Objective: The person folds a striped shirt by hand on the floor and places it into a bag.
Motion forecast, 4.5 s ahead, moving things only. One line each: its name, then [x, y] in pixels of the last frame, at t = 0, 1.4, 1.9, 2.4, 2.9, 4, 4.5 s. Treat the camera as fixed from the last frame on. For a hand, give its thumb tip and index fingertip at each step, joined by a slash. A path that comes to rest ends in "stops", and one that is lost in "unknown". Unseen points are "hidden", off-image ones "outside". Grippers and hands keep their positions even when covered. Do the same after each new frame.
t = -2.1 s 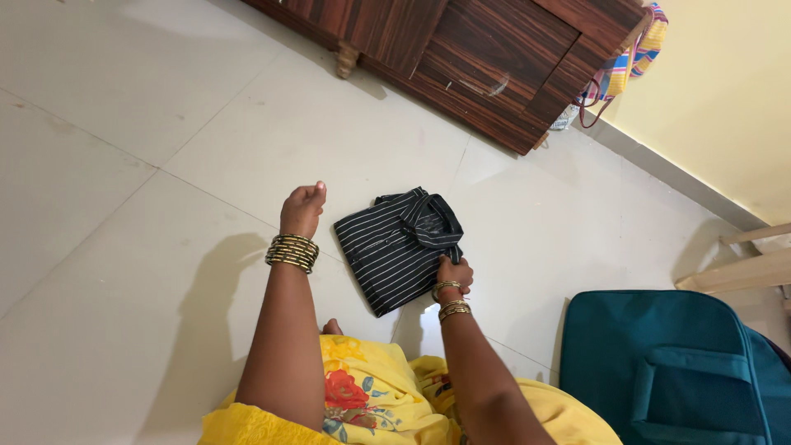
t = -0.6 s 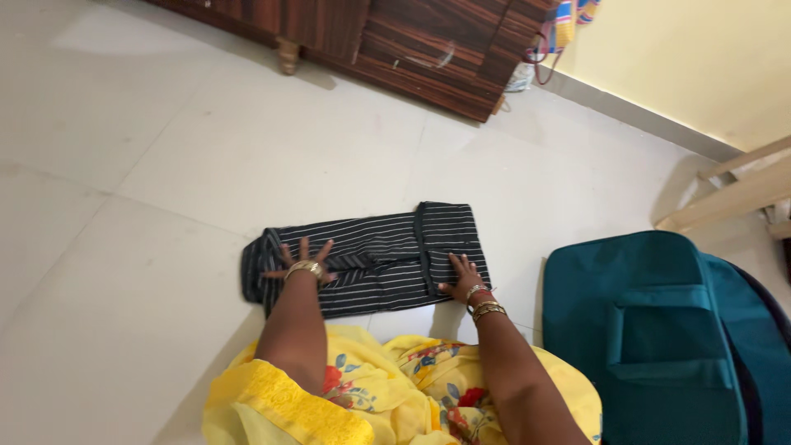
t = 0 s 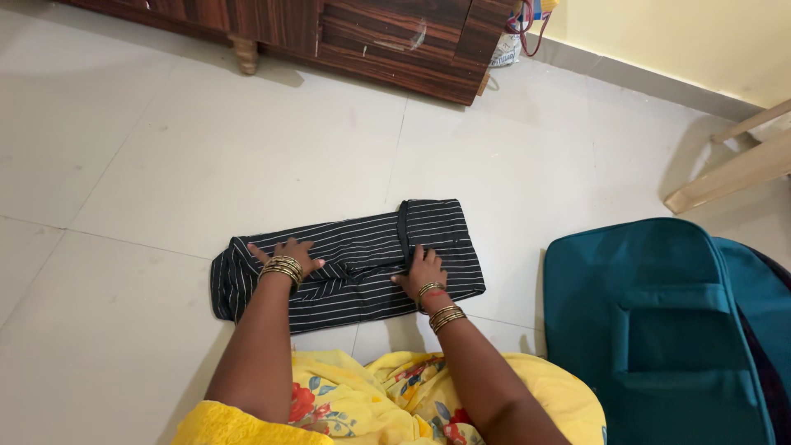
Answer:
left hand: [323, 262]/[309, 242] [339, 268]/[333, 239] [414, 227]/[398, 202] [408, 225]/[405, 226] [395, 232]/[398, 237] [321, 212]/[319, 213] [288, 222]/[290, 224]
right hand: [395, 281]/[421, 248] [426, 250]/[425, 236] [451, 236]/[445, 220] [437, 241]/[431, 220] [418, 255]/[418, 224] [420, 242]/[432, 218] [425, 224]/[422, 218]

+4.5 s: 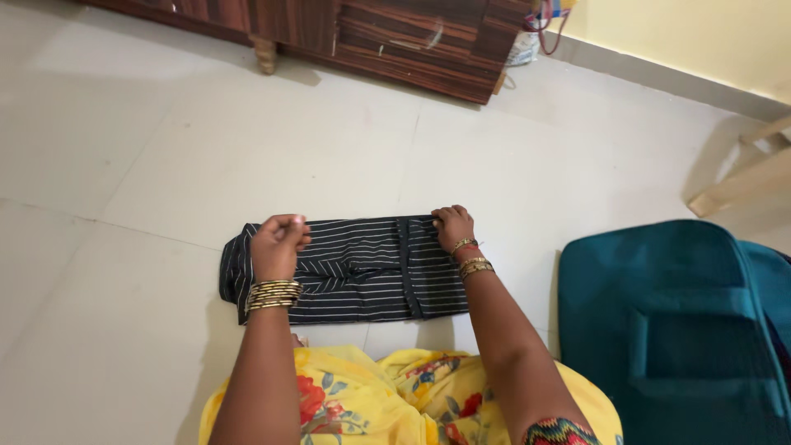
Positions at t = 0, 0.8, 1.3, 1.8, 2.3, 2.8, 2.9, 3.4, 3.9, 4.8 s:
black pinstriped shirt: [350, 269] [342, 260] [335, 268] [339, 272] [327, 269] [345, 267] [354, 265] [382, 265] [385, 261] [389, 262]
left hand: [299, 218]/[301, 221] [308, 216]/[312, 221] [301, 208]/[305, 214] [246, 209]/[255, 214] [206, 208]/[220, 213] [155, 223]/[173, 226] [153, 226]/[173, 230] [163, 225]/[182, 228] [176, 224]/[192, 226] [188, 222]/[205, 225]
right hand: [436, 220]/[433, 214] [402, 233]/[418, 209] [450, 227]/[467, 212] [391, 274]/[406, 244] [356, 241]/[372, 212] [322, 272]/[331, 241] [336, 268]/[346, 238] [310, 262]/[323, 227] [293, 276]/[289, 258] [278, 267]/[279, 245]

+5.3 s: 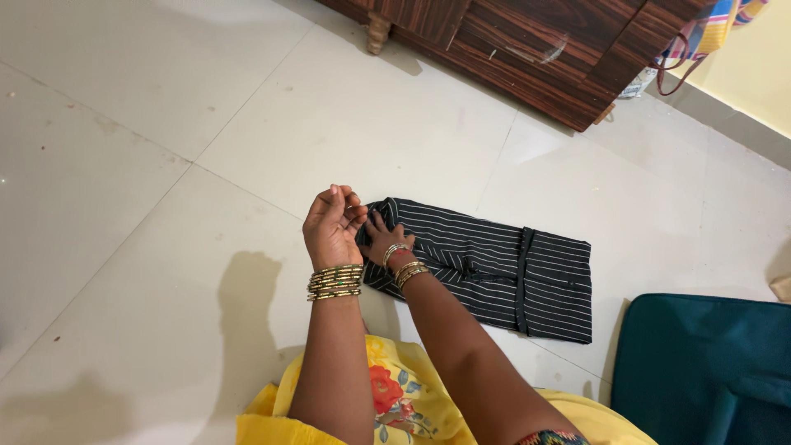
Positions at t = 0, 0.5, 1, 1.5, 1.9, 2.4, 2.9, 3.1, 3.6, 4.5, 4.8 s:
left hand: [334, 186]/[345, 194] [336, 185]/[347, 192] [339, 184]/[349, 191] [343, 183]/[348, 190] [373, 197]/[374, 203] [454, 264]/[449, 264] [433, 258]/[436, 257] [433, 260]/[437, 259] [478, 290]/[484, 272] [492, 316]/[487, 266] [491, 316]/[485, 266]
right hand: [360, 247]/[368, 216] [367, 255]/[379, 216] [401, 247]/[401, 229] [639, 314]/[641, 309] [565, 293]/[571, 284] [499, 286]/[494, 279] [496, 281]/[493, 277] [497, 283]/[492, 281] [498, 271]/[493, 263] [494, 281]/[489, 264] [495, 278]/[490, 261]

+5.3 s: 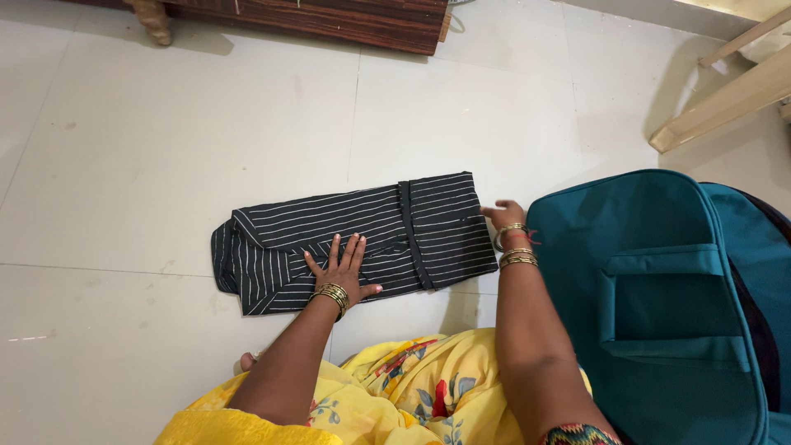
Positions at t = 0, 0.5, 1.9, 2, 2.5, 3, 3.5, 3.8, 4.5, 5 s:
black pinstriped shirt: [356, 244] [359, 243] [290, 256] [287, 258] [287, 257] [303, 246] [333, 224] [390, 226] [351, 244] [353, 257]
left hand: [384, 288]/[363, 240] [383, 288]/[364, 238] [137, 258]/[142, 251] [145, 257]/[151, 251] [161, 248]/[164, 244] [150, 238]/[157, 232] [169, 237]/[171, 232] [183, 232]/[183, 230] [210, 221]/[229, 225] [239, 228]/[246, 229]
right hand: [483, 211]/[498, 203] [468, 224]/[482, 219] [332, 269]/[339, 251] [331, 285]/[339, 252] [274, 343]/[267, 292] [246, 314]/[252, 268] [377, 191]/[341, 209] [439, 199]/[397, 206] [433, 207]/[405, 210] [378, 240]/[400, 217]

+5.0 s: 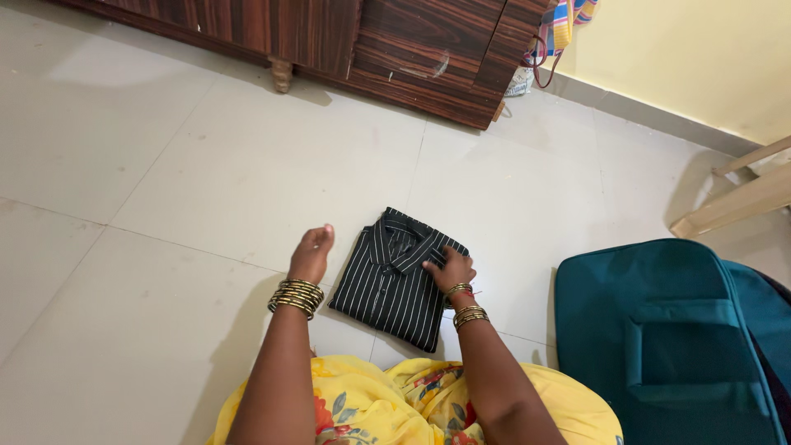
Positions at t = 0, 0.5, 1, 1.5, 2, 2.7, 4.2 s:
black pinstriped shirt: [398, 279] [397, 269] [385, 273] [393, 255] [394, 256] [391, 255] [389, 262]
left hand: [329, 224]/[326, 232] [353, 260]/[314, 236] [318, 255]/[308, 225] [269, 244]/[233, 235] [333, 255]/[315, 239] [340, 260]/[323, 244] [328, 255]/[311, 242]
right hand: [425, 265]/[445, 248] [343, 314]/[336, 297] [416, 281]/[423, 250] [466, 273]/[480, 265] [515, 304]/[519, 292] [467, 317]/[465, 293] [452, 298]/[451, 292]

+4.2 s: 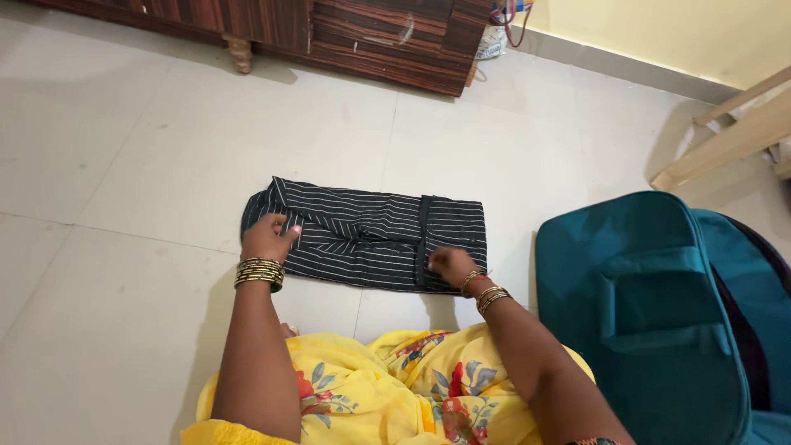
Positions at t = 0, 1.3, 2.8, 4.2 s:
black pinstriped shirt: [367, 239] [368, 246] [359, 256] [369, 249]
left hand: [302, 233]/[285, 221] [204, 200]/[199, 203] [231, 203]/[226, 205] [265, 204]/[259, 204]
right hand: [431, 271]/[430, 266] [322, 251]/[329, 223] [338, 236]/[341, 214] [400, 232]/[402, 219]

